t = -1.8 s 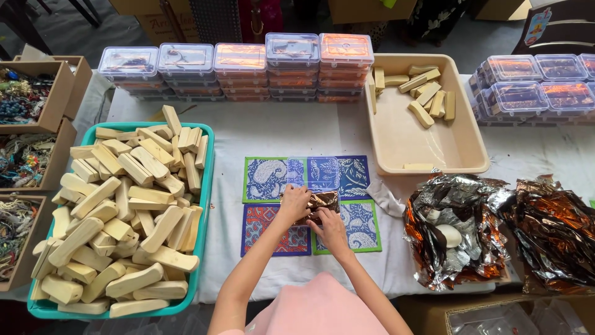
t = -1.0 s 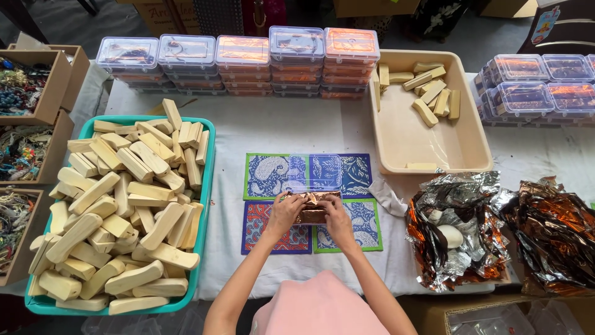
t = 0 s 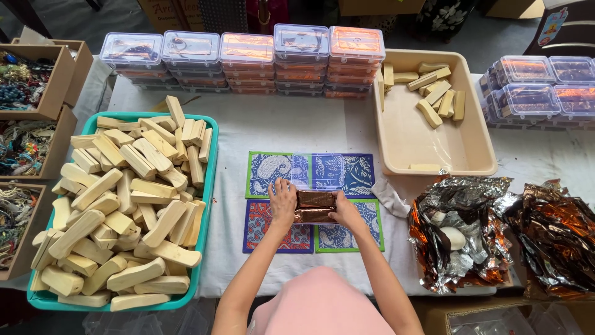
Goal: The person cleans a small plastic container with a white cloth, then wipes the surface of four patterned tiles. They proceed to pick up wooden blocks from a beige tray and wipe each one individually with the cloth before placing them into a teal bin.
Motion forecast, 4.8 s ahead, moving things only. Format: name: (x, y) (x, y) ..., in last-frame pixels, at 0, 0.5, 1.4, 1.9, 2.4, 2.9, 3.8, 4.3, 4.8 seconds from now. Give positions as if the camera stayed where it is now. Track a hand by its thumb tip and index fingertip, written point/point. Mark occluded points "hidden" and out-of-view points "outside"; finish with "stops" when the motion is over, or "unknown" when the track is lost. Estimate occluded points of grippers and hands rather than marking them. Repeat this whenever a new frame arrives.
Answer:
left hand: (287, 197)/(290, 186) (297, 196)/(293, 193) (295, 209)/(288, 200) (308, 215)/(306, 205) (297, 209)/(303, 206) (294, 210)/(294, 209) (299, 207)/(294, 206) (297, 211)/(295, 208) (287, 206)/(287, 209)
right hand: (328, 214)/(335, 194) (330, 213)/(335, 191) (330, 213)/(334, 191) (330, 213)/(335, 192) (330, 214)/(334, 192) (331, 214)/(334, 191) (336, 207)/(342, 195) (340, 188)/(350, 171) (357, 190)/(345, 191)

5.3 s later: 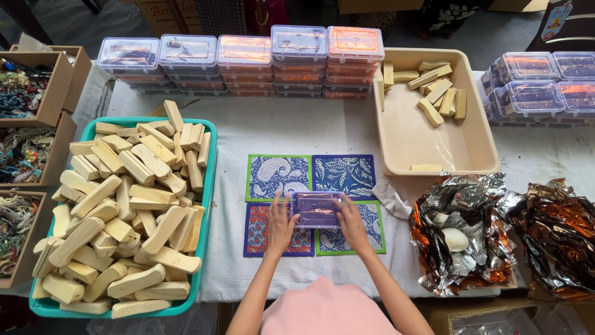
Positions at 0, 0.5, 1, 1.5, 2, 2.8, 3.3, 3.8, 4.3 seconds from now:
white cloth: (391, 198) (391, 198) (391, 198) (391, 198) (391, 198) (382, 192) (360, 190) (318, 207) (315, 209)
left hand: (298, 215)/(283, 195) (311, 233)/(302, 203) (310, 236)/(301, 205) (307, 233)/(300, 207) (307, 237)/(295, 213) (281, 252)/(279, 240) (278, 261)/(277, 250) (279, 256)/(279, 246) (297, 231)/(288, 213)
right hand: (336, 215)/(338, 196) (325, 232)/(331, 199) (325, 231)/(329, 202) (325, 230)/(329, 202) (328, 238)/(346, 215) (384, 203)/(389, 185) (366, 197)/(367, 192) (339, 203)/(342, 194) (300, 213)/(306, 190)

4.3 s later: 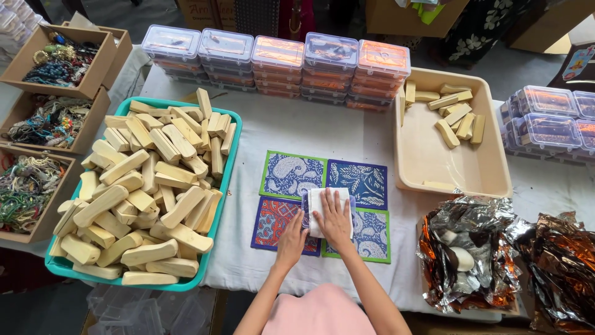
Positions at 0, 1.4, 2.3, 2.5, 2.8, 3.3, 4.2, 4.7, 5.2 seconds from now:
white cloth: (329, 209) (340, 216) (341, 222) (344, 213) (325, 209) (347, 222) (318, 213) (341, 211) (327, 211)
left hand: (308, 229)/(302, 211) (304, 217)/(301, 201) (302, 216)/(298, 203) (302, 217)/(299, 204) (304, 218)/(300, 204) (309, 212)/(303, 200) (302, 229)/(300, 217) (310, 218)/(307, 206) (306, 217)/(303, 210)
right hand: (313, 212)/(322, 190) (328, 217)/(337, 199) (332, 224)/(335, 205) (336, 213)/(341, 196) (310, 209)/(319, 189) (337, 227)/(339, 208) (299, 205)/(302, 198) (339, 207)/(341, 190) (306, 219)/(309, 196)

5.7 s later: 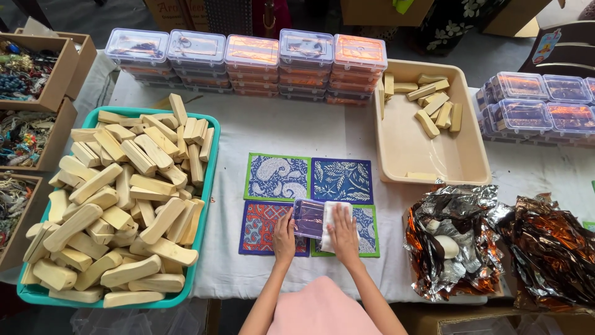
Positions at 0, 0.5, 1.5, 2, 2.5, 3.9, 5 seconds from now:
clear plastic container with hinged lid: (319, 221) (319, 219) (318, 198) (318, 196) (317, 196) (316, 217) (315, 210)
white cloth: (337, 224) (341, 218) (331, 188) (329, 189) (328, 205) (364, 211) (384, 212)
left hand: (292, 219)/(290, 208) (308, 237)/(302, 213) (304, 205)/(298, 186) (300, 205)/(297, 187) (305, 205)/(299, 187) (298, 222)/(297, 210) (309, 226)/(312, 205)
right hand: (327, 225)/(333, 206) (347, 206)/(350, 198) (315, 191)/(322, 176) (315, 199)/(321, 179) (337, 182)/(337, 184) (373, 205)/(375, 196) (327, 231)/(330, 210)

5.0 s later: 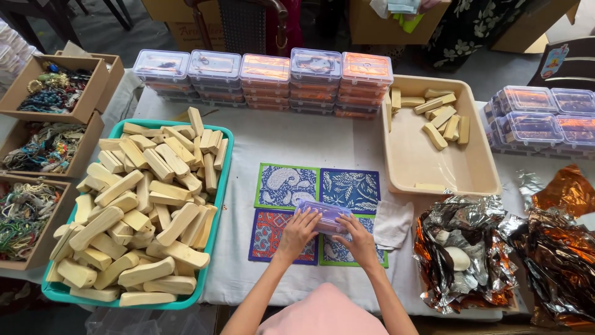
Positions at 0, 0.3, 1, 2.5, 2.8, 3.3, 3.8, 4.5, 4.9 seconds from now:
clear plastic container with hinged lid: (323, 218) (309, 205) (253, 101) (260, 59) stops
long rounded wooden block: (186, 255) (186, 255) (186, 255) (186, 255) (186, 255) (186, 255) (222, 261) (198, 172) (198, 168)
left hand: (316, 234)/(319, 212) (303, 219)/(306, 205) (247, 121)/(247, 105) (312, 226)/(307, 200) (329, 271)/(326, 239) (328, 268)/(328, 243) (245, 266)/(240, 251) (208, 183)/(207, 176) (204, 178)/(201, 170)
right hand: (334, 238)/(338, 218) (340, 218)/(349, 204) (332, 227)/(340, 213) (331, 224)/(339, 212) (332, 225)/(339, 212) (357, 226)/(371, 211) stops

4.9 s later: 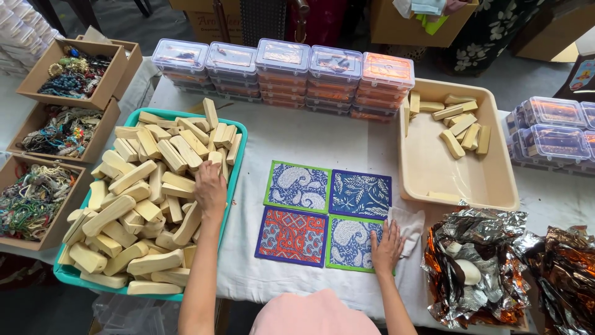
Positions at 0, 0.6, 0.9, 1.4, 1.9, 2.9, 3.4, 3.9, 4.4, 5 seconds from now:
white cloth: (405, 231) (405, 231) (405, 225) (334, 226) (334, 227) (338, 230) (345, 226) (346, 221) stops
long rounded wooden block: (214, 165) (216, 174) (220, 179) stops
curved pale wooden block: (452, 144) (452, 144) (452, 144) (452, 144) (452, 144) (452, 144) (452, 144) (452, 144) (452, 144) (448, 157)
left hand: (219, 174)/(217, 166) (238, 190)/(228, 175) (271, 210)/(268, 197) (318, 229)/(311, 218) (343, 246)/(347, 228) (356, 228)/(352, 208) (359, 222)/(355, 204) stops
right hand: (372, 232)/(387, 219) (379, 231)/(389, 220) (393, 233)/(392, 223) (354, 225)/(353, 217) (349, 250)/(354, 235) (406, 235)/(401, 218) (454, 170)/(466, 152) (458, 140)/(481, 117) (447, 123)/(465, 102) (437, 139)/(443, 118)

